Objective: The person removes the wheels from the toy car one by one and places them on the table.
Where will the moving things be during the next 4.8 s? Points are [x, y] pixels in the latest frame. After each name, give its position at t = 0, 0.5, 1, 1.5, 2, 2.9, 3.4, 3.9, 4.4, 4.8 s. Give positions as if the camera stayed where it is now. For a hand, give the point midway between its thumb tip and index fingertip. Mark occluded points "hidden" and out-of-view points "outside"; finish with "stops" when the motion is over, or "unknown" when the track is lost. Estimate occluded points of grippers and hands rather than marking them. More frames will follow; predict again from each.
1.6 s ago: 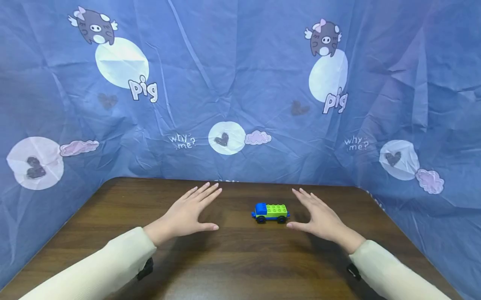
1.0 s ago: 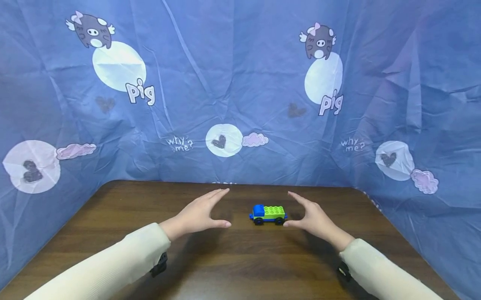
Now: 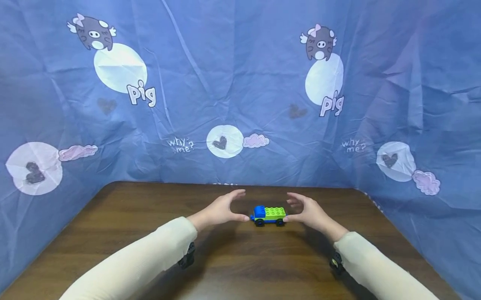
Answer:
green and blue toy block car: [269, 216] [269, 216] [270, 215] [270, 215] [269, 212] [266, 205] [262, 201] [256, 198] [246, 198] [241, 199]
black toy wheel: [280, 223] [280, 223] [279, 224] [279, 225] [279, 221] [277, 212] [274, 207] [269, 203] [260, 202] [255, 197]
black toy wheel: [259, 223] [259, 223] [259, 224] [259, 223] [258, 221] [255, 214] [252, 210] [245, 209] [237, 211] [235, 214]
left hand: [245, 201] [251, 206] [255, 210] [258, 209] [258, 207] [255, 199] [251, 196] [248, 193] [246, 193] [243, 196]
right hand: [281, 203] [278, 207] [277, 210] [276, 214] [276, 211] [276, 200] [272, 195] [265, 190] [255, 188] [251, 185]

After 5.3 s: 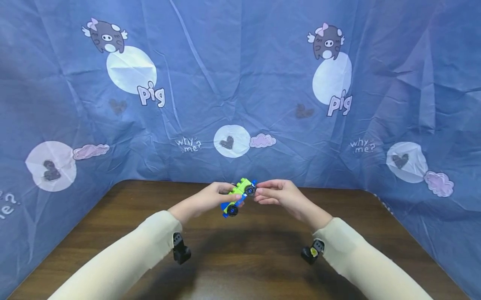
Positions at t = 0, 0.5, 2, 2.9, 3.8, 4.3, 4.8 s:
green and blue toy block car: [238, 196] [237, 198] [234, 203] [236, 201] [235, 202] [234, 202] [231, 203]
black toy wheel: [232, 210] [232, 213] [230, 219] [232, 217] [231, 216] [230, 217] [226, 218]
left hand: [240, 192] [238, 194] [237, 199] [237, 197] [237, 197] [235, 198] [231, 199]
right hand: [255, 187] [245, 197] [239, 202] [240, 199] [245, 196] [244, 193] [247, 189]

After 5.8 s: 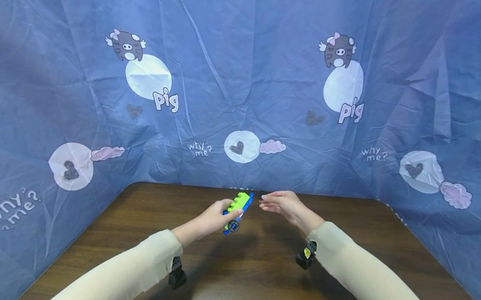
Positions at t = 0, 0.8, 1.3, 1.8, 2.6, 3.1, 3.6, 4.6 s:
black toy wheel: [261, 198] [260, 207] [260, 218] stops
right hand: [259, 196] [259, 206] [259, 216] [259, 217] [259, 217] [261, 216] [261, 220] [249, 222]

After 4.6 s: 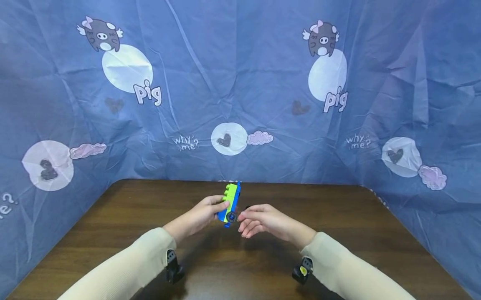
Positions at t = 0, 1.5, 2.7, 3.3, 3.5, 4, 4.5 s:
black toy wheel: [232, 217] [234, 215] [231, 213] [231, 210] [232, 208] [236, 206] [244, 197]
right hand: [238, 215] [231, 218] [227, 217] [229, 213] [231, 209] [235, 202] [243, 194]

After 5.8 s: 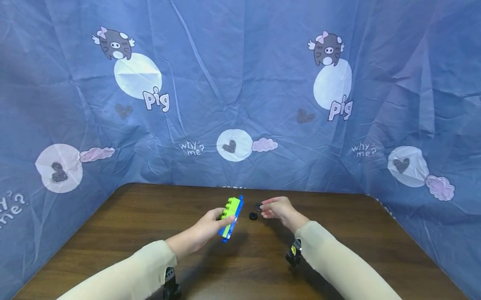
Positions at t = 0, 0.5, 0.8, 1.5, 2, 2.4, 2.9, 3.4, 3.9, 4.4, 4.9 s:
green and blue toy block car: [231, 217] [231, 220] [231, 220] [233, 222] [232, 223] [236, 219] [238, 217] stops
black toy wheel: [259, 206] [265, 215] [266, 216] [265, 216] [265, 217] [265, 217] [265, 217] hidden hidden hidden hidden
left hand: [231, 212] [232, 214] [232, 214] [233, 216] [234, 217] [237, 215] [238, 215] [239, 216] [242, 219] [242, 216] [242, 214]
right hand: [259, 204] [264, 210] [265, 211] [264, 211] [266, 212] [266, 202] [260, 199] [253, 203] [249, 212] [252, 211] [253, 210]

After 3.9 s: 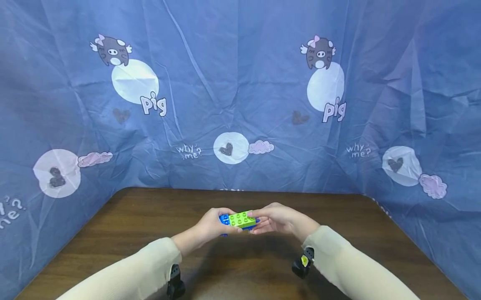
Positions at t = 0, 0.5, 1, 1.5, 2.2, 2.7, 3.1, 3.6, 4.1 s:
green and blue toy block car: [238, 221] [238, 220] [238, 218] [238, 208] [238, 210] [239, 210] [236, 209] [234, 207] [234, 212]
left hand: [239, 220] [239, 218] [239, 216] [233, 201] [231, 199] [230, 202] [228, 202] [230, 198] [233, 204]
right hand: [246, 213] [249, 212] [249, 211] [248, 206] [247, 210] [242, 212] [240, 211] [237, 210] [236, 214]

